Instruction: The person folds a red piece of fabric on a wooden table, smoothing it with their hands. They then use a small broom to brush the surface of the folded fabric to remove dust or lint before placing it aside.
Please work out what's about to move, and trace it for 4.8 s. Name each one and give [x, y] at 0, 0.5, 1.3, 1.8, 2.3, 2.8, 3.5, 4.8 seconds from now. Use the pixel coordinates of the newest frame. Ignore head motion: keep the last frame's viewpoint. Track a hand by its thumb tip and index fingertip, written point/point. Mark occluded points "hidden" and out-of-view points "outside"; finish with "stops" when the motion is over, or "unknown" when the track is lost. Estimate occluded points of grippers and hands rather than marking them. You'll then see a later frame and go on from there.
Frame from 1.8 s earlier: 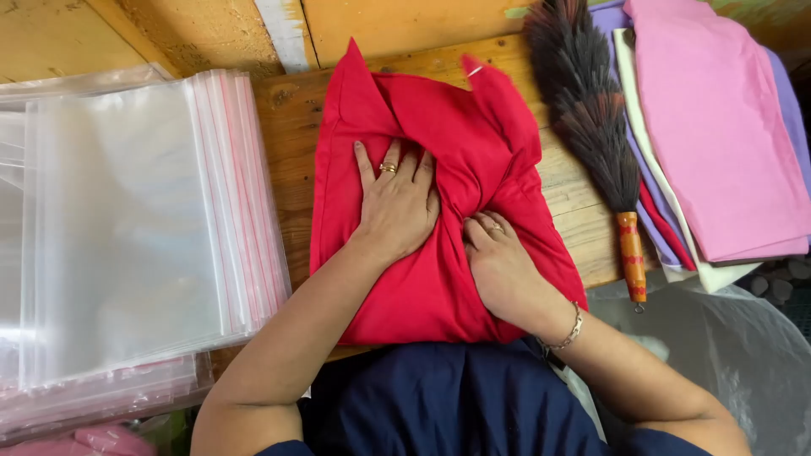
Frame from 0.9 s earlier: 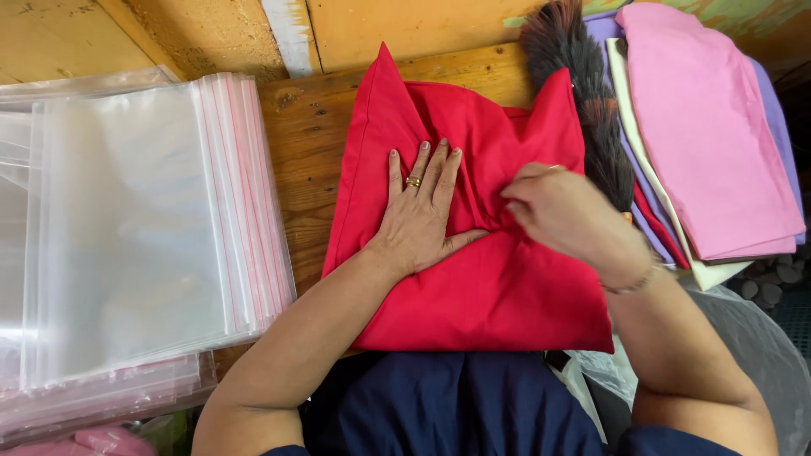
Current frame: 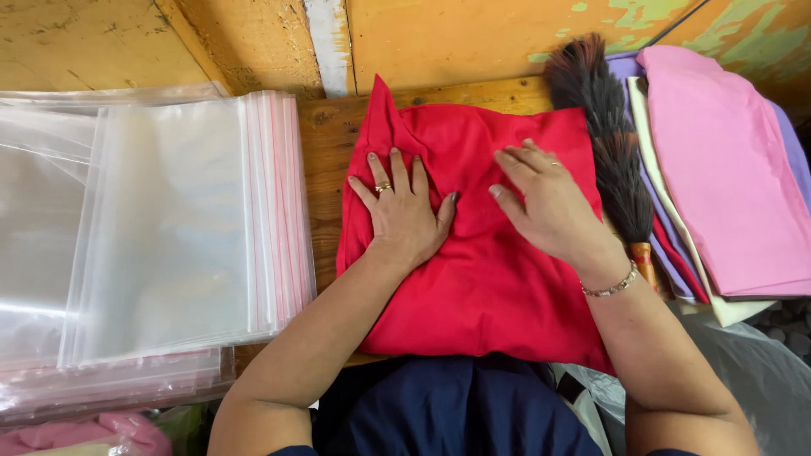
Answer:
red fabric cushion: [471, 234] [472, 234] [474, 235] [475, 223] [467, 216] stops
left hand: [452, 199]/[415, 158] [432, 202]/[410, 162] [470, 214]/[469, 206] [468, 205]/[443, 162] [442, 197]/[421, 142] [450, 200]/[390, 147] [446, 194]/[422, 173] [454, 190]/[415, 149]
right hand: [493, 191]/[493, 153] [463, 226]/[479, 222] [474, 249]/[470, 214] [488, 207]/[486, 186] [460, 208]/[452, 176] [476, 187]/[495, 143] [479, 181]/[494, 150] [485, 179]/[497, 149]

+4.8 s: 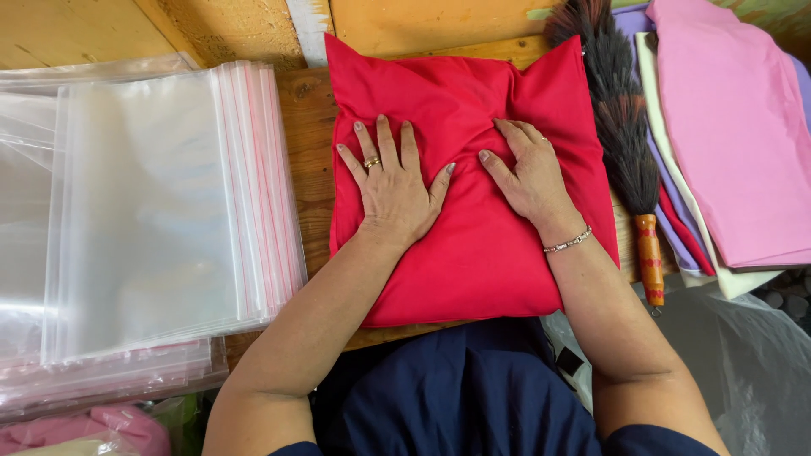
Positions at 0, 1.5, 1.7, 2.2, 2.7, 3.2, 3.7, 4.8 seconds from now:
red fabric cushion: [469, 190] [468, 224] [470, 215] [469, 218] [468, 212] [468, 217] [478, 228] [451, 241]
left hand: [449, 166]/[406, 122] [442, 187]/[428, 176] [453, 193]/[439, 174] [439, 194]/[438, 165] [456, 194]/[439, 160] [431, 186]/[420, 157] [472, 206]/[438, 193] [477, 230]/[455, 174]
right hand: [482, 153]/[495, 120] [503, 237]/[494, 211] [495, 206]/[488, 177] [503, 202]/[522, 159] [502, 202]/[503, 198] [482, 187]/[481, 181] [562, 192]/[565, 185] [422, 227]/[445, 178]

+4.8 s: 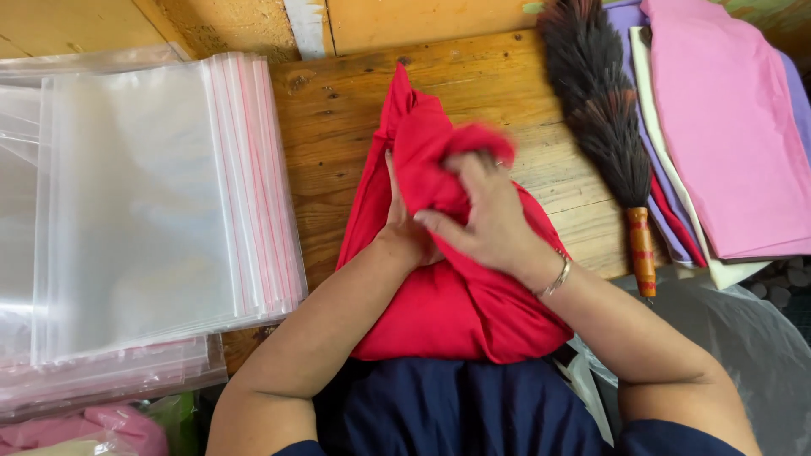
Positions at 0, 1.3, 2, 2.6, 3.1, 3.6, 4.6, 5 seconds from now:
red fabric cushion: [450, 234] [433, 168] [417, 193] [426, 194] [459, 206] [444, 213] [460, 196] [465, 199]
left hand: [475, 223]/[453, 167] [422, 253]/[442, 204] [448, 197]/[440, 150] [455, 207]/[449, 165] [449, 145]/[409, 70] [424, 142]/[402, 98] [428, 123]/[397, 106] [386, 104]/[371, 106]
right hand: [421, 221]/[444, 171] [528, 239]/[552, 251] [409, 238]/[409, 222] [424, 224]/[441, 214] [539, 47]/[562, 26] [437, 127]/[447, 117] [515, 103]/[567, 60] [555, 172]/[543, 153]

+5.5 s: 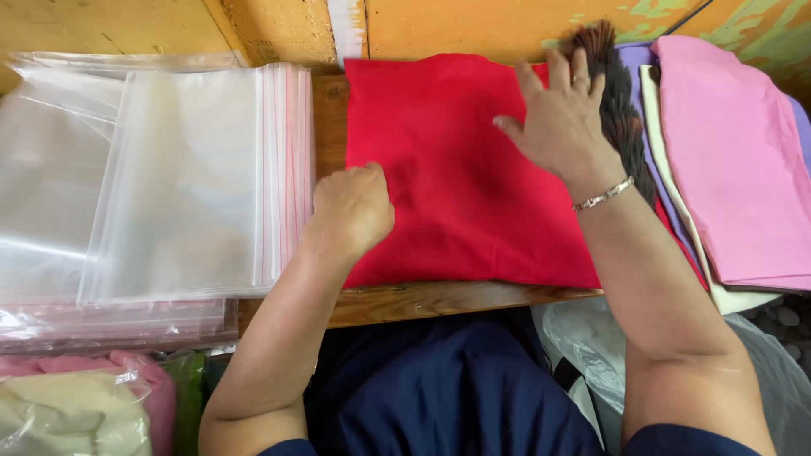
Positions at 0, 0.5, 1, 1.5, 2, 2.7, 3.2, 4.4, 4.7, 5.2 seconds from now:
red fabric cushion: [466, 175] [469, 207] [465, 204] [458, 196] [456, 201] [447, 199] [448, 203] [453, 192] [462, 185] [455, 178]
left hand: [364, 201]/[370, 199] [396, 180]/[392, 141] [452, 144]/[435, 105] [478, 128]/[465, 82] [470, 151]/[462, 116] [468, 154]/[466, 120] [467, 156]/[466, 125] [466, 201]/[439, 154] [464, 201]/[456, 163] [478, 200]/[460, 149]
right hand: [498, 119]/[522, 59] [548, 160]/[536, 146] [531, 156]/[563, 125] [477, 136]/[483, 102] [522, 107]/[567, 89] [510, 94]/[517, 70] [516, 111]/[514, 96] [544, 206]/[589, 167] [485, 233]/[479, 205] [555, 196]/[580, 171]

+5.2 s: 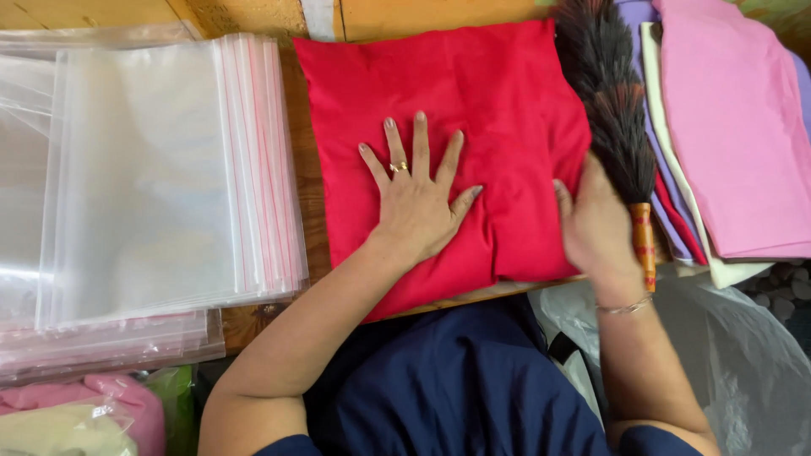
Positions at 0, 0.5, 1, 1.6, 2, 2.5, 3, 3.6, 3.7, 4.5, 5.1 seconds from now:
red fabric cushion: [450, 165] [459, 189] [470, 181] [477, 188] [486, 188] [501, 161] [471, 197] [467, 200] [465, 210] [454, 208] [461, 203]
left hand: [477, 189]/[455, 133] [455, 216]/[419, 192] [412, 110]/[396, 122] [459, 147]/[443, 109] [439, 163]/[416, 155] [452, 223]/[432, 218] [438, 166]/[410, 139] [448, 172]/[437, 127] [444, 180]/[435, 140] [474, 158]/[462, 111] [478, 151]/[460, 109]
right hand: [557, 181]/[582, 152] [598, 173]/[609, 156] [579, 92]/[570, 80] [477, 193]/[492, 146] [506, 167]/[554, 112] [558, 53]/[561, 17] [515, 159]/[534, 102] [551, 150]/[578, 124] [552, 173]/[555, 162] [522, 97]/[532, 95] [567, 85]/[586, 71]

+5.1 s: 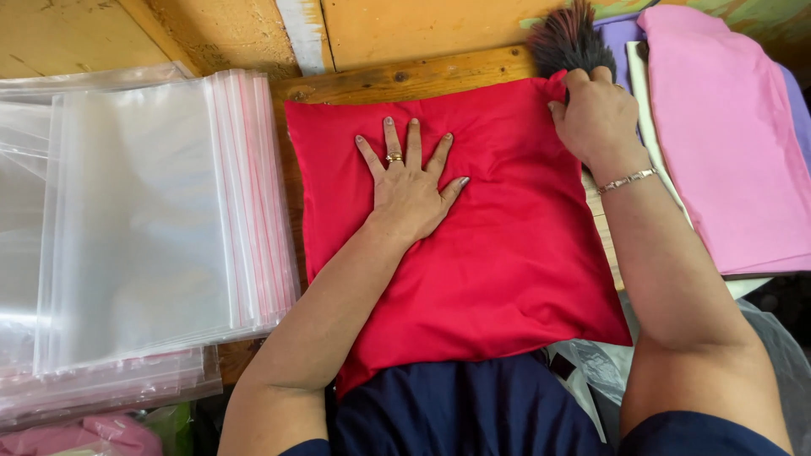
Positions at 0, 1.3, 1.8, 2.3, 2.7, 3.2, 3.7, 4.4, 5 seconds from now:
red fabric cushion: [454, 225] [452, 216] [451, 216] [434, 215] [436, 219] [435, 216] [448, 222] [441, 220] [436, 234]
left hand: [467, 178]/[448, 135] [443, 219]/[426, 173] [480, 153]/[452, 98] [462, 163]/[448, 118] [465, 163]/[446, 143] [469, 158]/[455, 123] [469, 162]/[452, 130] [474, 134]/[476, 96] [476, 91]/[486, 109]
right hand: [555, 104]/[573, 90] [476, 221]/[500, 174] [500, 94]/[536, 68] [494, 109]/[491, 96] [468, 129]/[474, 119] [454, 112]/[453, 69] [485, 120]/[543, 56] [474, 135]/[491, 98] [480, 145]/[486, 128]

